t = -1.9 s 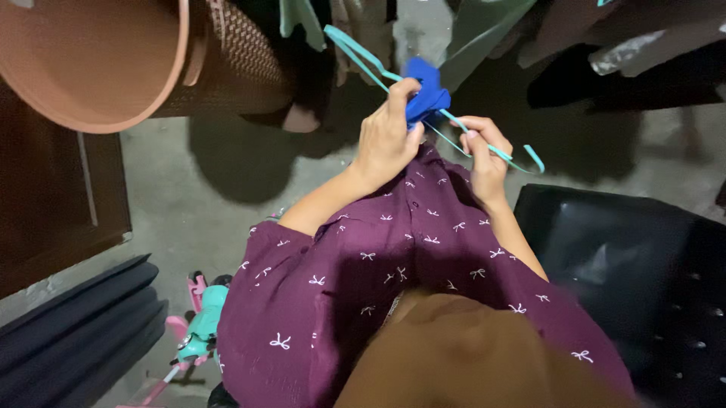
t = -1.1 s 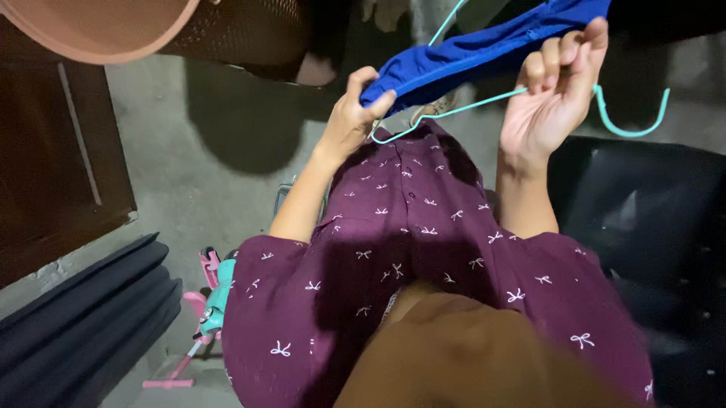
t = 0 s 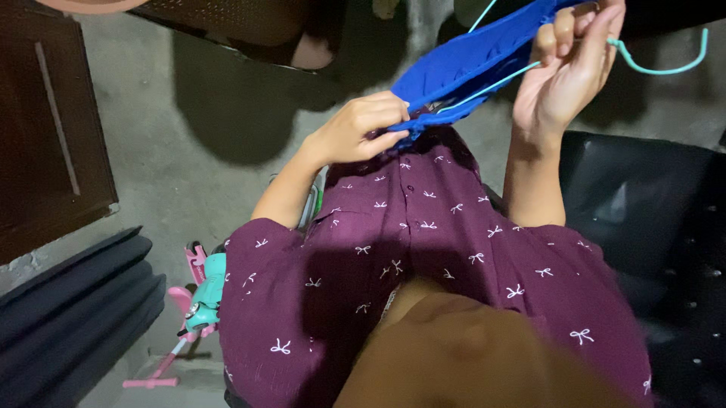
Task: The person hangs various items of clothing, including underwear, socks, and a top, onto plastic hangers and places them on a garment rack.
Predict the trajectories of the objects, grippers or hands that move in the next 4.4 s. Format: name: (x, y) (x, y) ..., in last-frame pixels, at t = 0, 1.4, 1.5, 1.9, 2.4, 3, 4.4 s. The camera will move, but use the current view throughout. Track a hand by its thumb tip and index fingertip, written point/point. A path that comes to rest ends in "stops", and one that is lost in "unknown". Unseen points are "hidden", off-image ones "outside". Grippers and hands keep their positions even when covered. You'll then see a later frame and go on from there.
royal blue underwear: (471, 68) (415, 108) (421, 111) (430, 50) outside outside outside
teal plastic hanger: (505, 68) (434, 84) (439, 92) (443, 39) outside outside outside
left hand: (403, 137)/(399, 127) (375, 69)/(370, 64) (382, 73)/(382, 62) (391, 44)/outside outside outside (362, 68)/(327, 20)
right hand: (620, 19)/(597, 1) (459, 94)/(451, 81) (462, 107)/(452, 93) (451, 78)/(432, 69) outside outside (384, 30)/(370, 20)

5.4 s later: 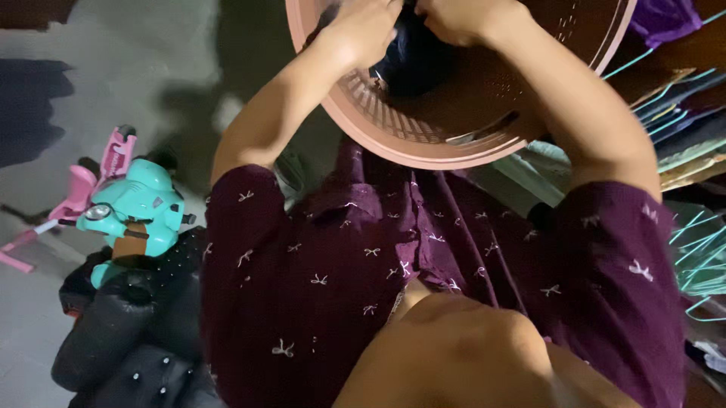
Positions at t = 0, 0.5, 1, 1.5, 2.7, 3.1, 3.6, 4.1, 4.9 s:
navy briefs with lettered waistband: hidden hidden hidden (484, 77) (672, 203) (668, 162) (638, 201) (678, 175) (672, 198)
right hand: (430, 26)/(424, 13) (420, 55)/(416, 48) (421, 85)/(415, 79) (486, 58)/(484, 43) (668, 241)/outside (661, 212)/(688, 210) (697, 190)/(698, 191) (688, 203)/(712, 204) outside

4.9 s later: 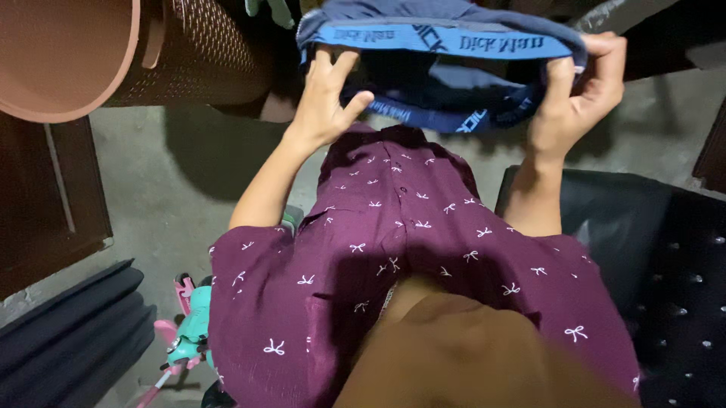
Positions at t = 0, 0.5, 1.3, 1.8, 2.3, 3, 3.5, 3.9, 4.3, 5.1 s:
navy briefs with lettered waistband: (440, 62) (435, 82) (394, 101) (428, 93) (434, 106) (424, 103) (428, 104) (431, 98) (429, 98) (410, 96)
teal plastic hanger: hidden hidden hidden hidden hidden (484, 20) (502, 6) outside (495, 14) (457, 35)
left hand: (375, 98)/(359, 47) (355, 115)/(350, 98) (390, 102)/(401, 92) (412, 126)/(427, 92) (422, 123)/(430, 105) (435, 93)/(435, 71) (438, 96)/(423, 88) (446, 96)/(427, 87) (446, 95)/(426, 85) (414, 112)/(410, 88)
right hand: (556, 51)/(562, 58) (535, 48)/(541, 46) (418, 98)/(419, 44) (462, 2)/outside (499, 16)/outside outside outside outside (487, 1)/(511, 5) (460, 60)/(464, 24)

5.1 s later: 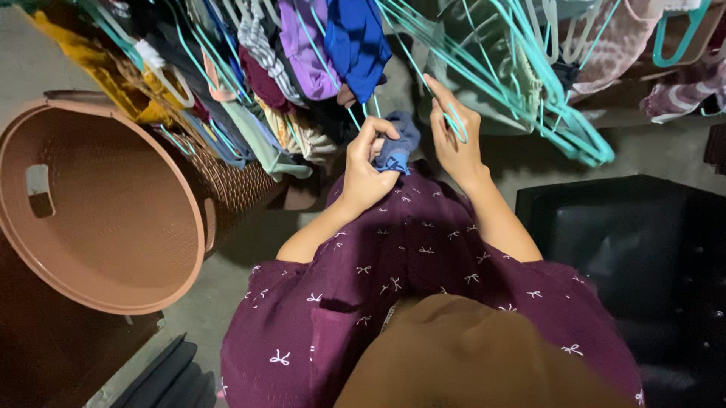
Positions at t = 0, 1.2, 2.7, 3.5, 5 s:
navy briefs with lettered waistband: (396, 143) (390, 128) (438, 118) (478, 125) (474, 150)
teal plastic hanger: (425, 85) (519, 175) (480, 159) (500, 131) (467, 162)
left hand: (403, 155)/(394, 137) (403, 142)/(388, 127) (366, 171)/(369, 159) (424, 185)/(424, 152) (425, 168)/(416, 147)
right hand: (434, 104)/(428, 76) (567, 185)/(549, 169) (524, 111)/(521, 88) (558, 87)/(536, 70) (486, 166)/(466, 156)

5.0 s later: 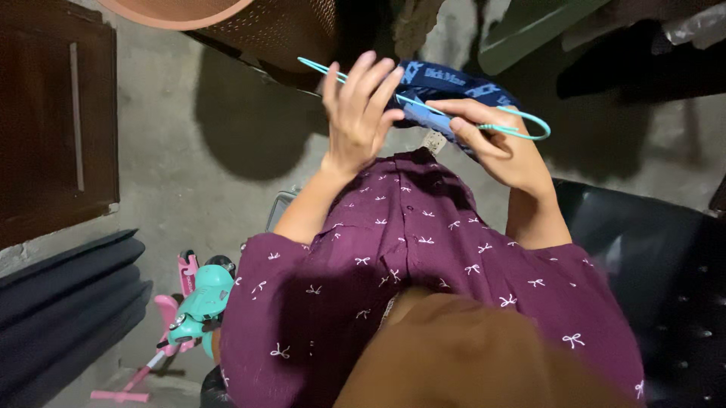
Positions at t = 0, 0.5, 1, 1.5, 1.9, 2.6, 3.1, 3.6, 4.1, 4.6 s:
navy briefs with lettered waistband: (448, 100) (411, 126) (385, 125) (404, 146) (432, 99) (451, 20) outside outside outside outside
teal plastic hanger: (437, 111) (413, 112) (381, 112) (405, 122) (453, 81) (490, 1) outside outside outside outside
left hand: (393, 109)/(386, 79) (348, 109)/(348, 101) (316, 108)/(319, 105) (356, 96)/(362, 81) (387, 81)/(387, 37) outside outside outside outside outside
right hand: (455, 121)/(437, 104) (457, 141)/(454, 100) (456, 140)/(449, 109) (446, 164)/(429, 145) (468, 134)/(458, 108) (485, 60)/(489, 19) outside outside outside outside

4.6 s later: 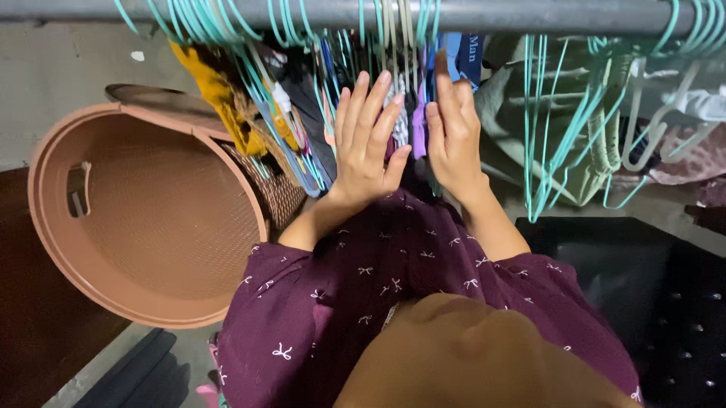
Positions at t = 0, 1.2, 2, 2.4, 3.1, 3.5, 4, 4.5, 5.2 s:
dark charcoal garment: hidden hidden hidden hidden hidden (252, 203) (164, 268) (176, 309) (261, 281)
left hand: (409, 139)/(395, 96) (264, 280)/(228, 260) (135, 228)/(130, 209) (147, 222)/(141, 197) (150, 222)/(147, 200) (184, 230)/(179, 222) (169, 276)/(162, 270) (121, 383)/(108, 388) (280, 315)/(280, 288)
right hand: (431, 103)/(443, 62) (291, 260)/(274, 246) (201, 203)/(192, 195) (247, 189)/(232, 183) (239, 206)/(236, 202) (246, 217)/(244, 213) (171, 268)/(156, 259) (248, 257)/(240, 251) (310, 304)/(328, 299)

